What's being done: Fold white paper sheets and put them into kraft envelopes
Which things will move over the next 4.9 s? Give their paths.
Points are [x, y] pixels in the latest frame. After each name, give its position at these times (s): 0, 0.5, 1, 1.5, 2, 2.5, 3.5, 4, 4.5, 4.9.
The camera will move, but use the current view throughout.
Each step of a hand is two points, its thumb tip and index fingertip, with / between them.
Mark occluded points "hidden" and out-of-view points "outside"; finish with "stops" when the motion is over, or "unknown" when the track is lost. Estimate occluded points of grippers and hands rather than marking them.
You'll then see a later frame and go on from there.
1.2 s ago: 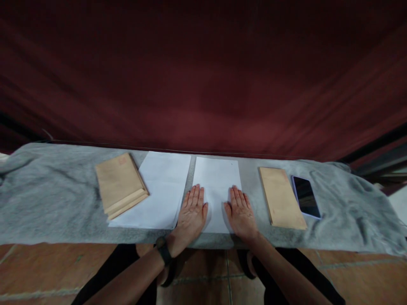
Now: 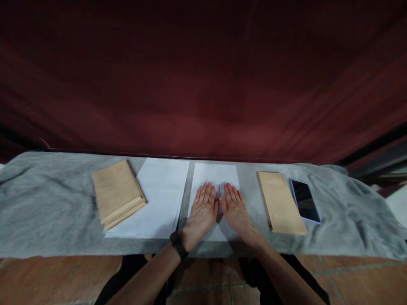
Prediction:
left hand: [214, 202]/[214, 188] [211, 193]/[213, 181] [210, 188]/[210, 177] [208, 187]/[204, 175] [206, 188]/[202, 176] [205, 188]/[201, 177] [213, 189]/[212, 178] [208, 190]/[205, 178] [204, 193]/[200, 180] [205, 194]/[203, 180]
right hand: [222, 200]/[224, 188] [217, 190]/[218, 181] [216, 187]/[218, 178] [221, 187]/[224, 176] [226, 187]/[230, 177] [229, 188]/[233, 178] [220, 188]/[222, 177] [224, 188]/[228, 177] [228, 190]/[232, 179] [230, 191]/[234, 180]

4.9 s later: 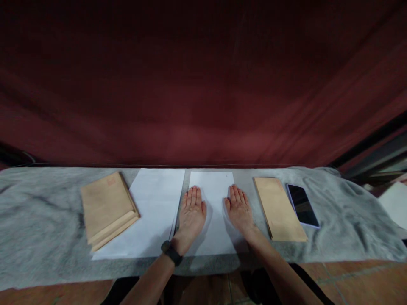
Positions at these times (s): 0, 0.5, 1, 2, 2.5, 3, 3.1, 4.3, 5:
left hand: [202, 204]/[199, 189] [208, 204]/[206, 191] [210, 203]/[208, 190] [206, 189]/[204, 178] [205, 188]/[201, 178] [204, 193]/[198, 181] [208, 203]/[205, 188] [218, 246]/[222, 225] [219, 246]/[220, 225]
right hand: [227, 200]/[231, 187] [223, 201]/[225, 188] [222, 200]/[224, 187] [216, 191]/[217, 181] [212, 184]/[213, 175] [226, 194]/[231, 183] [228, 199]/[233, 187] [227, 225]/[233, 206] [225, 231]/[226, 211]

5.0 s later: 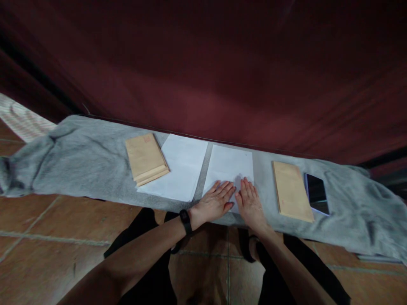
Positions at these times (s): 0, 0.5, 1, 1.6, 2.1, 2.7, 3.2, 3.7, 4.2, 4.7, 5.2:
white paper sheet: [230, 178] [230, 178] [230, 178] [230, 178] [230, 178] [230, 178] [232, 177] [255, 130] [235, 169] [232, 177] [231, 178]
left hand: [232, 205]/[235, 190] [224, 197]/[224, 182] [220, 193]/[214, 178] [227, 197]/[230, 183] [218, 184]/[215, 171] [213, 171]/[211, 162] unknown
right hand: [238, 196]/[242, 181] [236, 196]/[242, 183] [241, 196]/[250, 184] [234, 195]/[236, 182] [241, 190]/[248, 179] [254, 181]/[256, 175] [253, 174]/[252, 180] [284, 162]/[279, 163] [257, 180]/[258, 184] [256, 192]/[253, 184] [258, 189]/[257, 183]

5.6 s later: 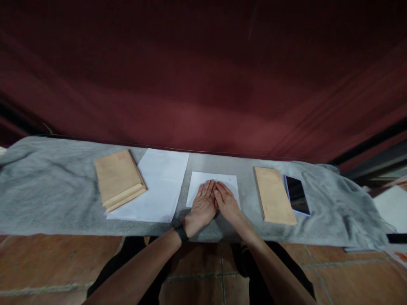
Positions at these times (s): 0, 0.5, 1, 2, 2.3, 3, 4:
left hand: [214, 199]/[216, 186] [212, 191]/[216, 179] [210, 189]/[209, 176] [206, 200]/[201, 185] [205, 202]/[201, 186] [204, 203]/[200, 187] [214, 195]/[213, 182]
right hand: [217, 192]/[214, 183] [215, 188]/[216, 179] [217, 187]/[222, 177] [227, 191]/[235, 180] [227, 191]/[237, 181] [213, 196]/[217, 185] [220, 192]/[222, 180]

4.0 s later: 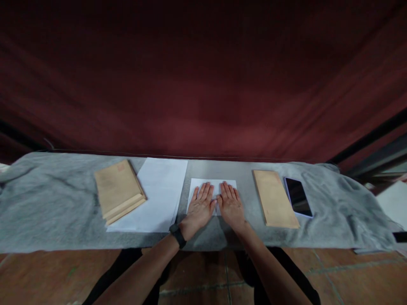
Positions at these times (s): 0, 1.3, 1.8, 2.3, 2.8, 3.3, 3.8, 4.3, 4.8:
left hand: [214, 201]/[213, 188] [209, 200]/[209, 187] [206, 200]/[205, 186] [206, 200]/[205, 186] [212, 199]/[212, 186] [213, 193]/[213, 181] [212, 195]/[209, 182] [209, 196]/[205, 183] [213, 199]/[214, 186]
right hand: [220, 197]/[221, 186] [219, 199]/[220, 187] [224, 199]/[225, 186] [230, 199]/[230, 187] [223, 199]/[223, 186] [219, 194]/[218, 183] [219, 194]/[219, 183] [220, 194]/[223, 182] [224, 194]/[226, 183]

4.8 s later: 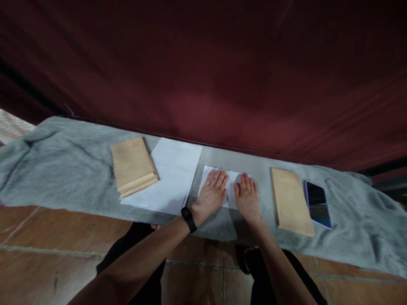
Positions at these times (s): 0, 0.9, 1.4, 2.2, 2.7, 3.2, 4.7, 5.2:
left hand: [225, 190]/[228, 177] [225, 189]/[228, 176] [222, 186]/[221, 172] [220, 192]/[218, 177] [230, 213]/[229, 194] [232, 222]/[228, 197] [223, 192]/[226, 179] [219, 187]/[218, 173]
right hand: [237, 187]/[241, 176] [230, 186]/[229, 175] [232, 186]/[236, 174] [241, 190]/[247, 179] [230, 200]/[230, 186] [234, 199]/[237, 185] [228, 190]/[229, 178] [248, 184]/[250, 177]

